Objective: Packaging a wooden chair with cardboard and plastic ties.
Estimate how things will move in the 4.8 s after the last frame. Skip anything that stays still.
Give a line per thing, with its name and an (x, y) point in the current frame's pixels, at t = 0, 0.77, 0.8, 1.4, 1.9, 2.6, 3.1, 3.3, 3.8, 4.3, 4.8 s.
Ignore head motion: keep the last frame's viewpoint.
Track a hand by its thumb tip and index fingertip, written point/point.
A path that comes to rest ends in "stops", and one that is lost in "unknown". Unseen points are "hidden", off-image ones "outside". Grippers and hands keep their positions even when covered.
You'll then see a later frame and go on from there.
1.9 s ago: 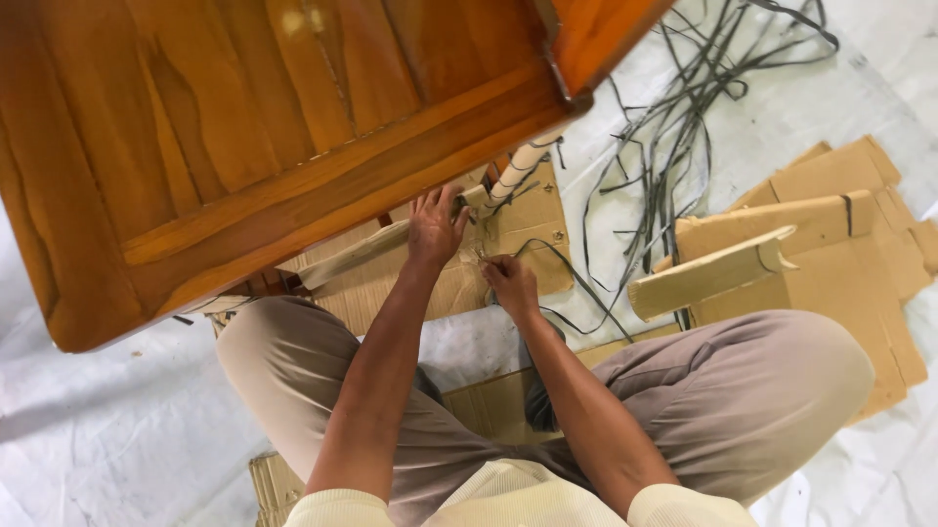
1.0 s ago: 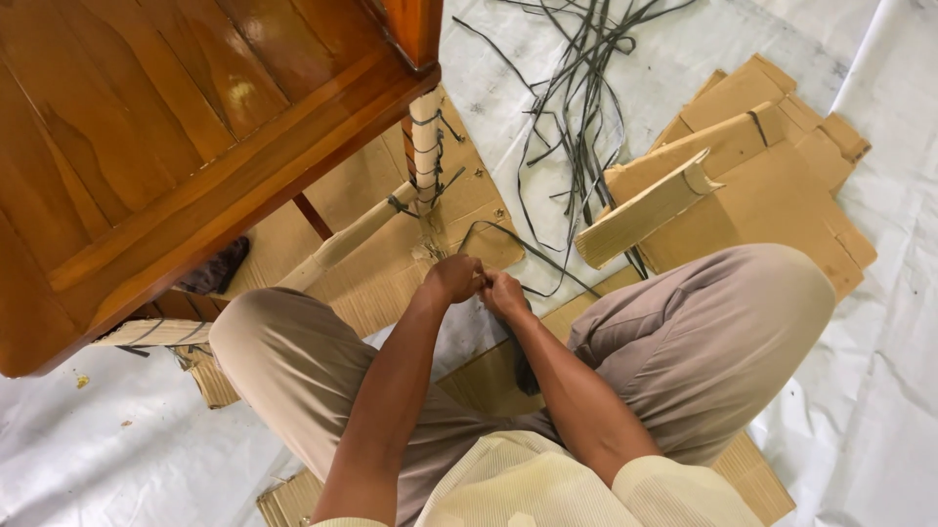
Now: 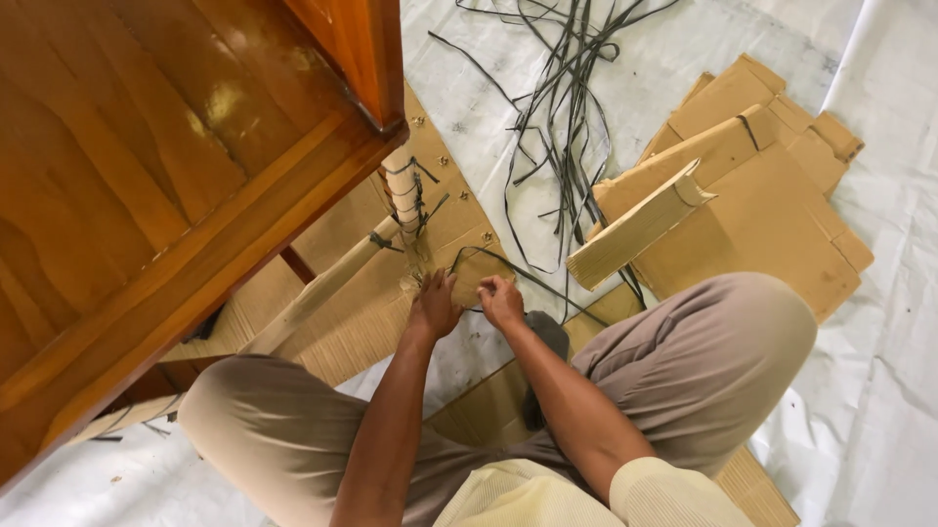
short black plastic tie: (481, 69) (481, 69) (481, 69) (487, 78) (471, 165) (434, 266) (414, 302) (383, 314) (366, 271) (366, 268) (362, 278)
left hand: (463, 307)/(453, 276) (473, 306)/(457, 266) (474, 306)/(457, 266) (468, 306)/(455, 269) (462, 287)/(451, 271) (430, 286)/(433, 288) (370, 279)/(365, 271) (325, 263)/(301, 244) (328, 253)/(315, 253) (322, 244)/(304, 247) (314, 248)/(305, 249)
right hand: (478, 289)/(483, 283) (502, 162)/(510, 147) (506, 158)/(515, 143) (515, 139)/(518, 127) (473, 221)/(473, 219) (440, 259)/(436, 270) (405, 301)/(400, 300) (383, 314)/(377, 312) (365, 273)/(357, 266) (360, 267)/(358, 265) (361, 287)/(360, 286)

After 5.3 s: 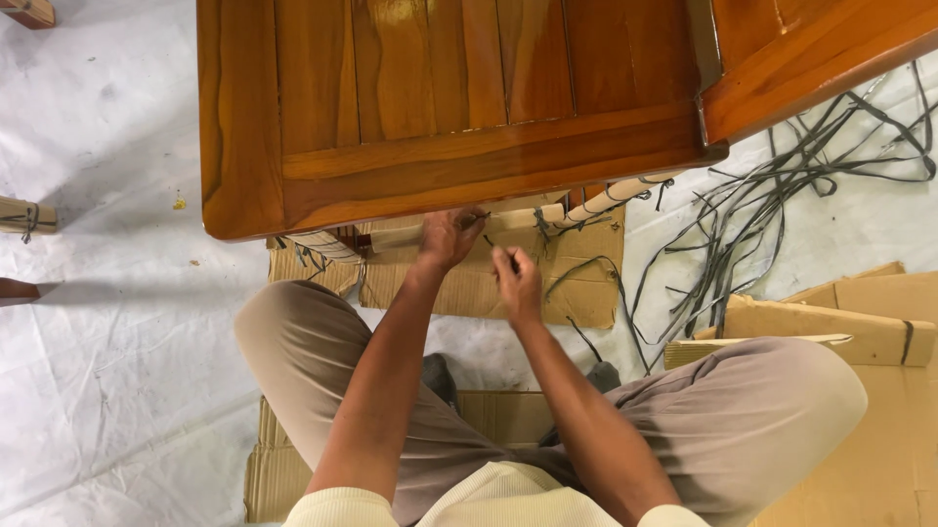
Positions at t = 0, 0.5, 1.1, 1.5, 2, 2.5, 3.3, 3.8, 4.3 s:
short black plastic tie: (490, 242) (492, 222) (490, 221) (489, 229) (486, 231) (489, 230) (491, 240) (495, 232) (495, 224)
right hand: (495, 250)/(493, 264) (500, 190)/(496, 200) (513, 217)/(502, 219) (496, 247)/(502, 229) (481, 241)/(482, 230) (490, 243)/(487, 253) (496, 266)/(501, 277) (487, 244)/(495, 242) (498, 221)/(510, 224)

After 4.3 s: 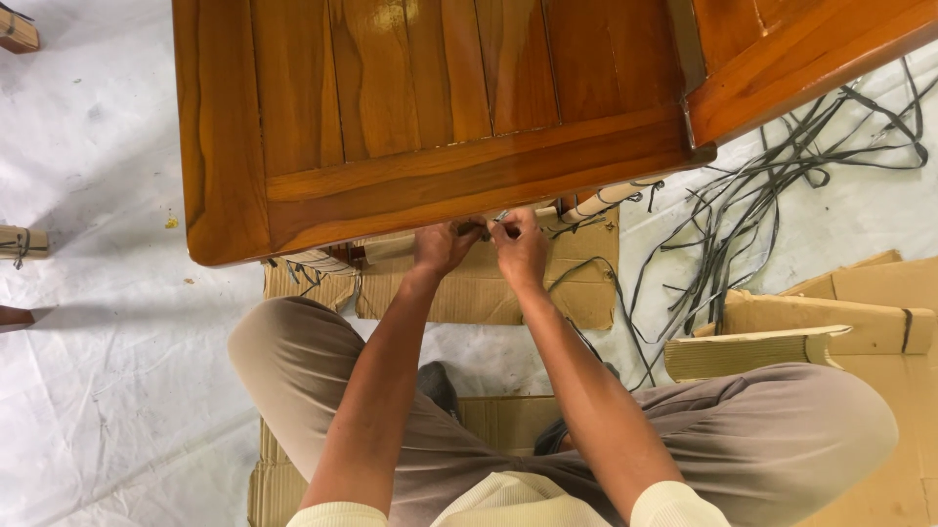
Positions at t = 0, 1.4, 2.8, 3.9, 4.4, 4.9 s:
left hand: (485, 228)/(480, 222) (490, 229)/(481, 219) (476, 214)/(461, 210) (473, 213)/(469, 209) (474, 214)/(469, 208) (476, 216)/(468, 216)
right hand: (491, 221)/(504, 224) (495, 233)/(492, 231) (491, 248)/(490, 254) (494, 244)/(490, 242) (497, 229)/(494, 226) (482, 231)/(481, 222)

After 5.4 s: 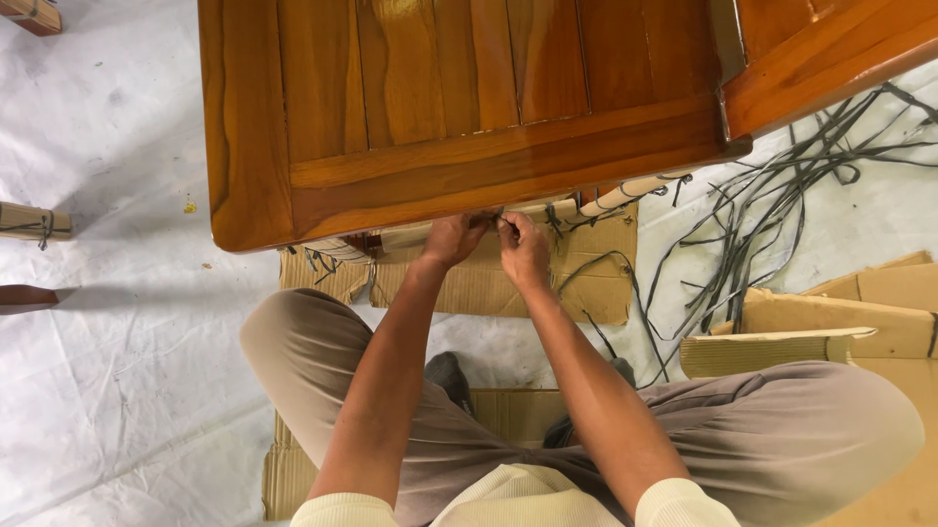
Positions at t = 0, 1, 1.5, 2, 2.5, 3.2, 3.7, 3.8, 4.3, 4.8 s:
right hand: (500, 221)/(503, 217) (506, 220)/(508, 219) (506, 221)/(509, 217) (501, 223)/(504, 217) (502, 227)/(507, 217) (504, 224)/(502, 218) (502, 228)/(501, 220) (503, 230)/(501, 221) (500, 237)/(501, 236) (499, 245)/(503, 248)

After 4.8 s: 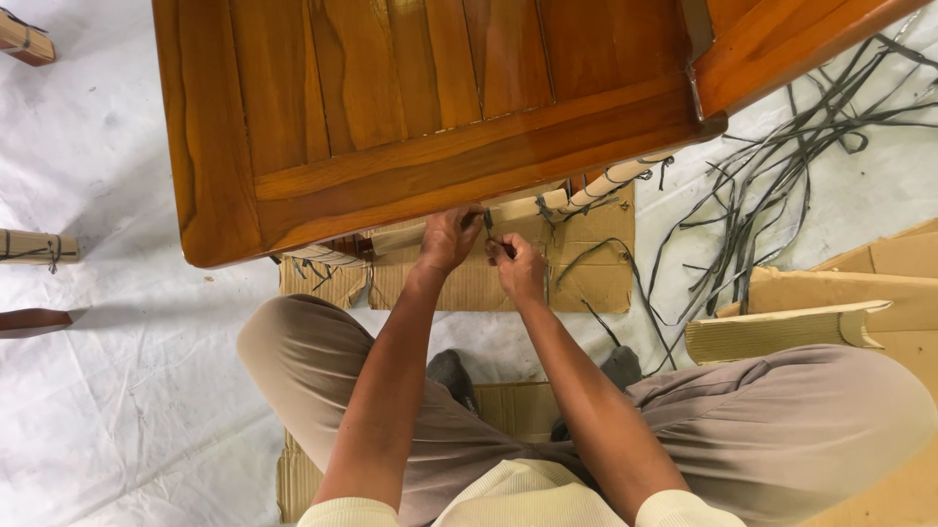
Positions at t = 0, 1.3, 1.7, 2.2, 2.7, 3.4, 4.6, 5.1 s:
short black plastic tie: (488, 222) (476, 206) stops
short black plastic tie: (661, 247) (661, 247) (690, 240) (693, 241) (643, 256) (621, 295) (593, 275) (552, 281)
left hand: (480, 219)/(480, 211) (581, 315)/(585, 302) (571, 320)/(573, 306) (571, 322)/(573, 306) (572, 308)/(573, 302) (571, 307)/(579, 305) (578, 275)/(571, 278) (540, 249)/(542, 254)
right hand: (489, 243)/(493, 245) (621, 290)/(629, 288) (676, 293)/(692, 287) (665, 291)/(676, 279) (606, 294)/(603, 285) (644, 280)/(642, 276) (600, 296)/(604, 277) (559, 302)/(567, 295)

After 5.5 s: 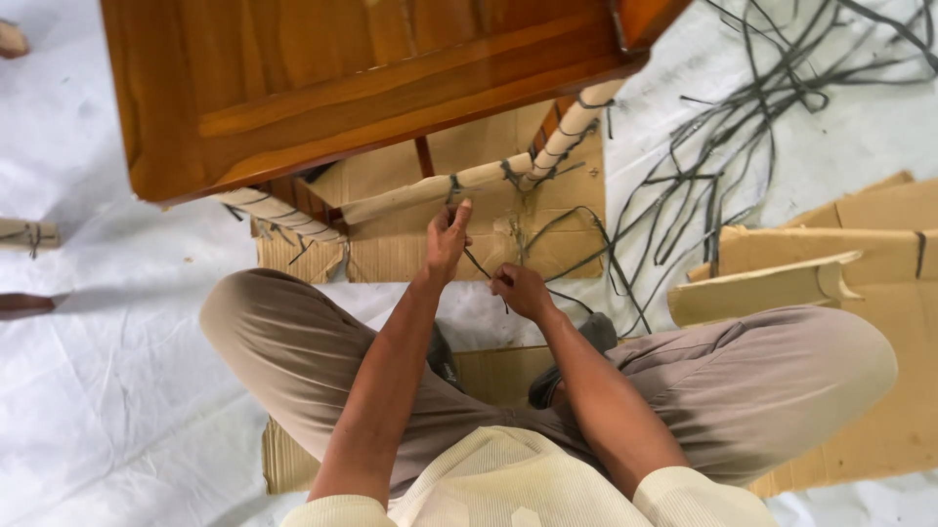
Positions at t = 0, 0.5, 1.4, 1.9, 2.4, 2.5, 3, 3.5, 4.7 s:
short black plastic tie: (467, 250) (439, 221) (436, 215) (416, 189) (420, 194) (423, 198) (412, 194) (405, 155) (420, 181)
left hand: (462, 201)/(471, 211) (436, 203)/(455, 207) (418, 190)/(395, 153) (400, 147)/(395, 141) (414, 151)/(399, 131) (412, 152)/(400, 134) (397, 157)/(396, 143) (400, 147)/(394, 140) (408, 161)/(401, 153)
right hand: (491, 281)/(499, 284) (459, 236)/(450, 217) (450, 220)/(451, 230) (424, 184)/(417, 181) (420, 190)/(414, 184) (421, 191)/(415, 186) (410, 212)/(405, 218) (401, 133)/(404, 149) (414, 185)/(418, 183)

